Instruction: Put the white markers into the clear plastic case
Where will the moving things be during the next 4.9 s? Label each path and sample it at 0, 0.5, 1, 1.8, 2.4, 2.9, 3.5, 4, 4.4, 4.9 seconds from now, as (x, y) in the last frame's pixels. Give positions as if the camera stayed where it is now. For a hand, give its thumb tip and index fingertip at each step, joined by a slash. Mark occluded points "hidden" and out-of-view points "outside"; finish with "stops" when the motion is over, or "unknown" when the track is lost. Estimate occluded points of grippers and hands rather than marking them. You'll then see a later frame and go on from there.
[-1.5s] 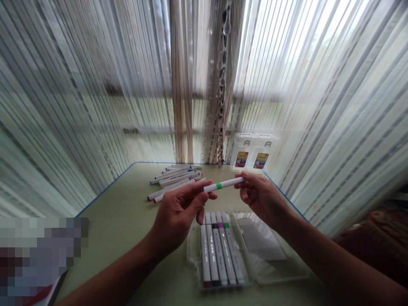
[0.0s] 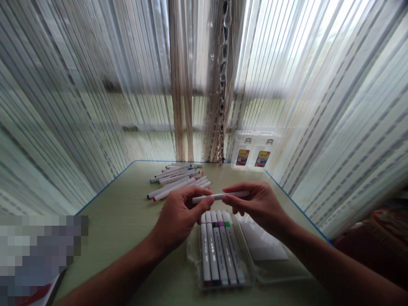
white marker with green band: (221, 196) (225, 203) (222, 200) (211, 190) (214, 184) (220, 185) (220, 185) (218, 188) (213, 191) (217, 202)
left hand: (217, 201)/(215, 198) (218, 206)/(225, 201) (219, 206)/(220, 200) (199, 186)/(201, 188) (195, 182)/(203, 183) (201, 188)/(212, 180) (206, 188)/(212, 184) (209, 190)/(210, 188) (211, 194)/(207, 193) (218, 203)/(217, 204)
right hand: (223, 203)/(222, 194) (218, 209)/(223, 205) (219, 206)/(223, 204) (231, 189)/(221, 184) (237, 178)/(227, 178) (238, 177)/(231, 179) (238, 177)/(233, 180) (236, 180)/(230, 183) (232, 184)/(225, 187) (220, 206)/(217, 203)

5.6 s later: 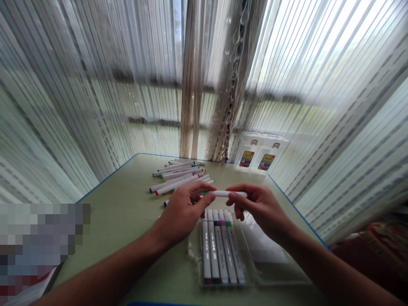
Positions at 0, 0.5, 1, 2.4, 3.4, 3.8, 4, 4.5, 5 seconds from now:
white marker with green band: (221, 194) (220, 190) (226, 183) (229, 186) (219, 192) (227, 202) (229, 204) (231, 199) (218, 190)
left hand: (220, 196)/(218, 193) (215, 188)/(215, 191) (208, 183)/(215, 182) (214, 193)/(220, 188) (217, 193)/(213, 194) (225, 204)/(224, 204) (225, 205)/(229, 204) (217, 196)/(224, 197) (204, 184)/(208, 187)
right hand: (229, 196)/(224, 192) (243, 185)/(231, 183) (249, 176)/(240, 177) (251, 175)/(244, 179) (240, 189)/(232, 187) (226, 208)/(226, 202) (224, 209)/(227, 207) (227, 202)/(229, 202) (234, 193)/(230, 191)

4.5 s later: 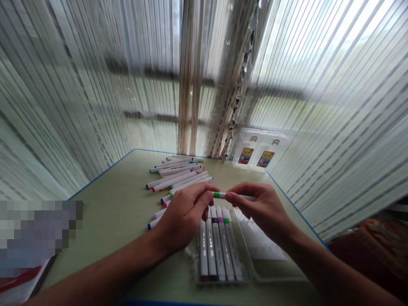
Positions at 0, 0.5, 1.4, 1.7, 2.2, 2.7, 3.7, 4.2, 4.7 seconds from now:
white marker with green band: (229, 196) (215, 187) (223, 179) (223, 180) (222, 183) (222, 189) (222, 201) (214, 191) (214, 189)
left hand: (214, 193)/(221, 194) (201, 181)/(206, 184) (203, 180)/(213, 174) (205, 182)/(213, 177) (208, 182)/(211, 180) (215, 191)/(209, 188) (222, 203)/(221, 204) (215, 190)/(214, 193) (211, 183)/(209, 192)
right hand: (224, 199)/(226, 200) (231, 190)/(227, 188) (242, 174)/(239, 179) (242, 174)/(239, 179) (241, 177)/(237, 182) (234, 189)/(229, 188) (221, 208)/(223, 205) (235, 187)/(229, 189) (241, 184)/(230, 183)

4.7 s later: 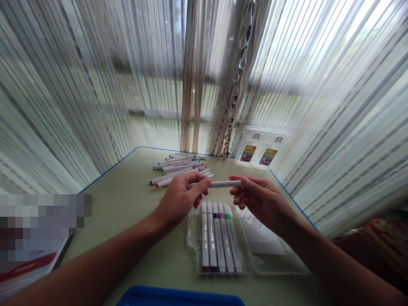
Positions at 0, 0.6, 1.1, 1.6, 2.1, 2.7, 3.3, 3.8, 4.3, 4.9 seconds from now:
white marker with green band: (216, 184) (216, 181) (222, 177) (220, 181) (221, 198) (210, 185) (209, 184) (210, 185) (228, 201) (234, 214)
left hand: (213, 179)/(211, 188) (211, 176)/(208, 181) (203, 174)/(211, 170) (211, 180)/(210, 178) (224, 202)/(213, 194) (207, 175)/(203, 175) (203, 168)/(198, 169) (209, 172)/(203, 163) (229, 211)/(232, 200) (235, 229)/(241, 217)
right hand: (242, 180)/(232, 179) (239, 181)/(233, 179) (242, 176)/(237, 176) (236, 184)/(232, 185) (222, 205)/(220, 208) (224, 201)/(220, 213) (231, 211)/(216, 193) (223, 212)/(212, 200) (221, 208)/(218, 205) (222, 206)/(225, 211)

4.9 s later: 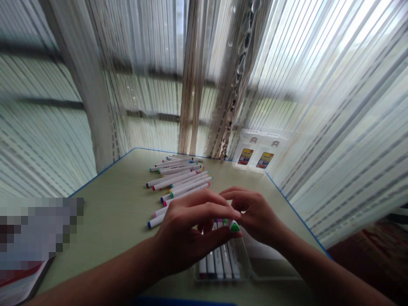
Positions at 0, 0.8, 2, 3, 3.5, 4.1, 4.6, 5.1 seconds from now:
white marker with green band: (232, 219) (232, 190) (232, 201) (235, 211) (238, 233) stops
left hand: (234, 234)/(240, 223) (217, 199)/(215, 198) (221, 204)/(222, 201) (232, 216)/(229, 190) (246, 286)/(251, 267) (244, 285)/(248, 272) (243, 283)/(245, 272) (244, 278)/(247, 271)
right hand: (220, 211)/(223, 216) (239, 192)/(240, 187) (239, 209)/(240, 201) (230, 205)/(224, 181) (231, 215)/(228, 203) (231, 220)/(228, 209) (231, 223)/(227, 210) (232, 223)/(229, 210)

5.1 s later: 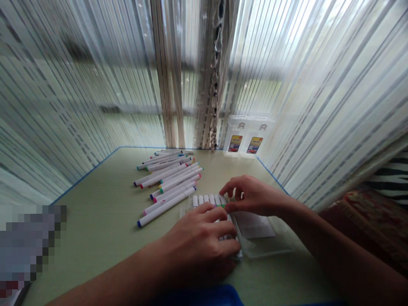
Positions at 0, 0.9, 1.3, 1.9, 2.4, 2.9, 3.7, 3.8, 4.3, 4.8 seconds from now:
white marker: (182, 152) (182, 152) (182, 152) (180, 147) (178, 142) (221, 159) (217, 179) (215, 184) (219, 169) (229, 175)
left hand: (235, 260)/(238, 253) (186, 178)/(191, 177) (168, 149)/(169, 149) unknown
right hand: (224, 211)/(221, 198) (222, 186)/(223, 193) (221, 187)/(220, 193) (220, 189)/(218, 195) (220, 188)/(218, 193) (225, 170)/(220, 169) (223, 184)/(209, 182) (221, 184)/(208, 184) (237, 162)/(235, 166) (235, 164)/(233, 165)

